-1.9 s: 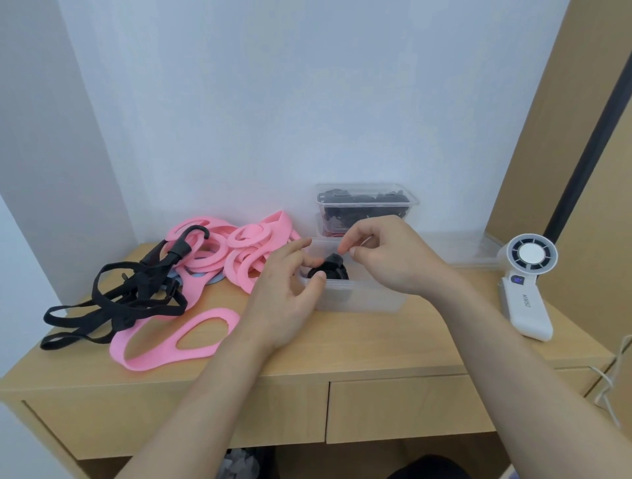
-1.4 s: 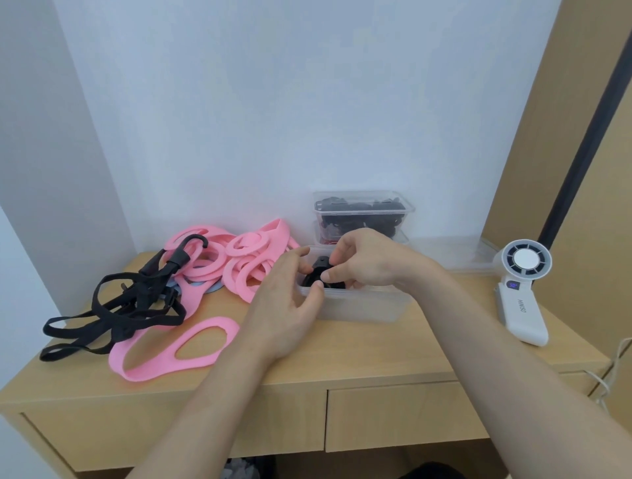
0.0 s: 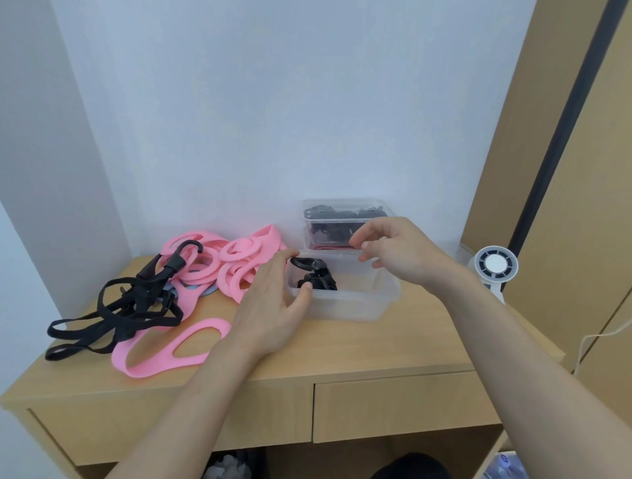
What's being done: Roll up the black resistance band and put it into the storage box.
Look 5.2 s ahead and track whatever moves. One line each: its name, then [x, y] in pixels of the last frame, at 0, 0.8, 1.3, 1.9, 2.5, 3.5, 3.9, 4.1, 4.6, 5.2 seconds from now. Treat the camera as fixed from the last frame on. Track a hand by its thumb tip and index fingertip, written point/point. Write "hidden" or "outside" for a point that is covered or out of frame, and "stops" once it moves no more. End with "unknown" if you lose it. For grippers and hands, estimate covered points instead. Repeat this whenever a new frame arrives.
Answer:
black resistance band with hooks: [315, 274] [318, 278] [341, 277] [379, 282] [371, 281] [347, 277] [347, 277] [347, 277] [366, 278] [387, 275]
left hand: [308, 285]/[302, 252] [300, 298]/[306, 263] [329, 272]/[316, 293] [388, 303]/[377, 269] [366, 302]/[368, 258] [98, 331]/[109, 306] [245, 283]/[263, 276] [320, 258]/[323, 245] [352, 289]/[333, 277] [380, 280]/[372, 279]
right hand: [369, 245]/[354, 247] [294, 283]/[324, 277] [343, 277]/[356, 280] [410, 255]/[385, 257] [400, 259]/[392, 249] [204, 313]/[186, 311] [337, 235]/[322, 237] [400, 253]/[383, 262] [398, 278]/[389, 293] [419, 270]/[400, 266]

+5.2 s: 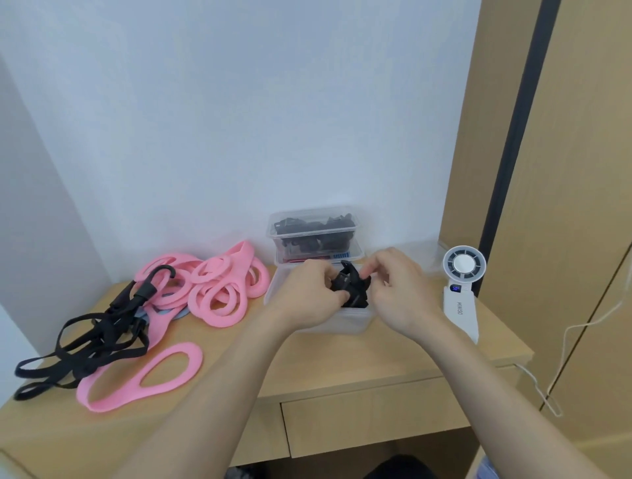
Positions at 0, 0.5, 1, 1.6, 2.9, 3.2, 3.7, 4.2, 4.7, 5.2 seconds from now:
black resistance band with hooks: [99, 338] [99, 338] [99, 338] [99, 338] [100, 346] [135, 329] [150, 325] [140, 328] [144, 326] [143, 321]
left hand: [344, 292]/[337, 291] [355, 298]/[352, 291] [321, 292]/[320, 272] [112, 345]/[124, 324] outside [2, 396]/[17, 374] [136, 283]/[132, 299] [131, 279]/[129, 287] [134, 264]/[131, 277] [112, 264]/[119, 273]
right hand: [382, 279]/[362, 277] [369, 289]/[343, 280] [367, 275]/[340, 252] [213, 310]/[183, 306] [124, 322]/[106, 315] [171, 316]/[148, 308] [184, 324]/[163, 321] [161, 325]/[142, 324] [161, 326]/[138, 323] [163, 316]/[142, 305]

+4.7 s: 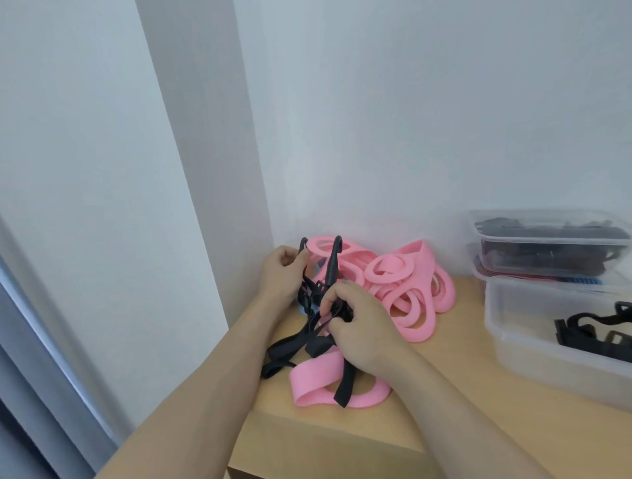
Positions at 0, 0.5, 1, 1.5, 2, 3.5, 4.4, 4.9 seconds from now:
black resistance band with hooks: [315, 316] [315, 311] [343, 294] [487, 218] [580, 314] [602, 433] [569, 395] outside
left hand: [308, 249]/[303, 263] [293, 246]/[297, 256] [282, 126]/[281, 145] outside [558, 149]/[580, 88] [464, 286]/[457, 271] [410, 240]/[434, 212] [448, 214]/[481, 195]
right hand: [340, 322]/[322, 314] [342, 312]/[325, 295] [373, 235]/[374, 255] [524, 112]/[602, 41] outside [487, 291]/[522, 293] [531, 306]/[538, 289] outside/[566, 344]

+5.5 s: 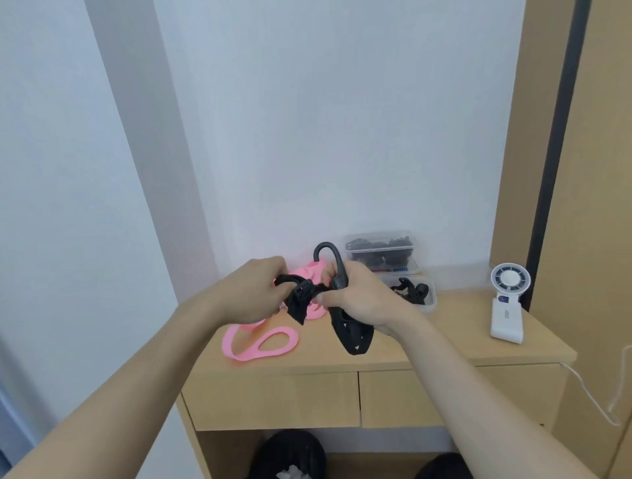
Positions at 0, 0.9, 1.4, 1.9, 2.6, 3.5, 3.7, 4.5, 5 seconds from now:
black resistance band with hooks: [331, 301] [310, 297] [315, 339] [326, 362] [319, 327] [317, 288] [324, 291] [341, 322] [348, 325]
left hand: [288, 279]/[282, 287] [277, 264]/[294, 270] [308, 325]/[309, 340] [320, 356]/[311, 360] [311, 325]/[301, 336] [301, 282]/[314, 293] [311, 283]/[329, 275] [324, 308]/[322, 323] [339, 313]/[349, 316]
right hand: [320, 301]/[327, 287] [309, 301]/[301, 279] [311, 297]/[300, 293] [324, 243]/[326, 251] [354, 227]/[343, 247] [350, 310]/[351, 316] [352, 309]/[349, 323] [366, 297]/[362, 296] [352, 347]/[361, 306]

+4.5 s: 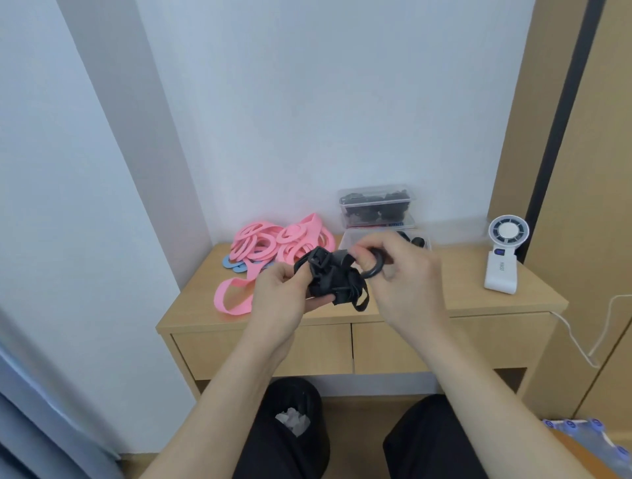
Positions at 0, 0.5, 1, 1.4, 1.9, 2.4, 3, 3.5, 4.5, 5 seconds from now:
black resistance band with hooks: [334, 275] [340, 277] [362, 254] [374, 230] [357, 241] [354, 251] [356, 250] [362, 249] stops
left hand: [316, 261]/[314, 276] [332, 266]/[343, 268] [346, 247]/[360, 248] [327, 243]/[331, 233] [359, 262]/[346, 242] [357, 260]/[341, 243] [356, 260]/[341, 241] [357, 259]/[352, 236] [349, 254]/[353, 235] [338, 256]/[343, 236]
right hand: [360, 248]/[356, 247] [345, 298]/[355, 258] [371, 260]/[380, 240] [376, 235]/[387, 224] [363, 232]/[367, 227] [353, 237]/[371, 247] [343, 254]/[365, 249] [360, 235]/[361, 242] [438, 244]/[435, 242] [443, 237]/[439, 234]

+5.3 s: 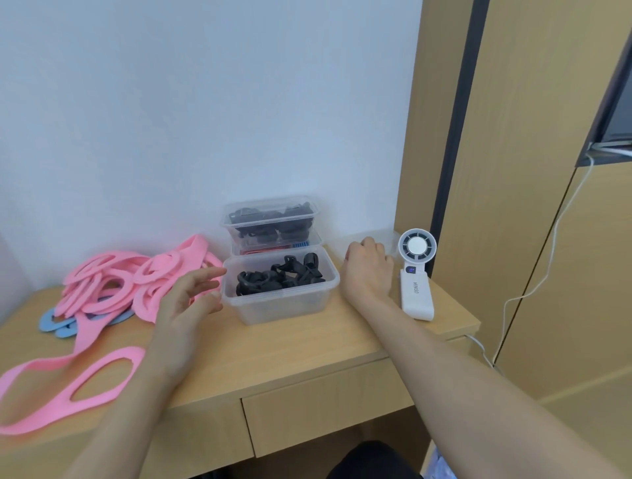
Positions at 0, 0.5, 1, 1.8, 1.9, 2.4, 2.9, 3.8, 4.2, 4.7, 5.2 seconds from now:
clear plastic box lid: [363, 242] [360, 239] [361, 201] [268, 245] [267, 246] [272, 260] [272, 266] [272, 270] [262, 277] [264, 276] [269, 277]
left hand: [217, 300]/[228, 271] [219, 300]/[227, 273] [213, 302]/[226, 273] [232, 295]/[208, 252] [236, 294]/[207, 251] [228, 279]/[228, 264] [225, 282]/[227, 278] [229, 285]/[239, 274] [241, 290]/[228, 276] [240, 290]/[226, 262] [218, 293]/[227, 262]
right hand: [356, 256]/[351, 253] [361, 245]/[364, 237] [368, 232]/[364, 234] [323, 248]/[329, 228] [321, 249]/[328, 231] [322, 255]/[329, 237] [323, 262]/[316, 252] [325, 267]/[316, 252] [300, 275]/[302, 269] [300, 277]/[295, 256] [319, 274]/[300, 250]

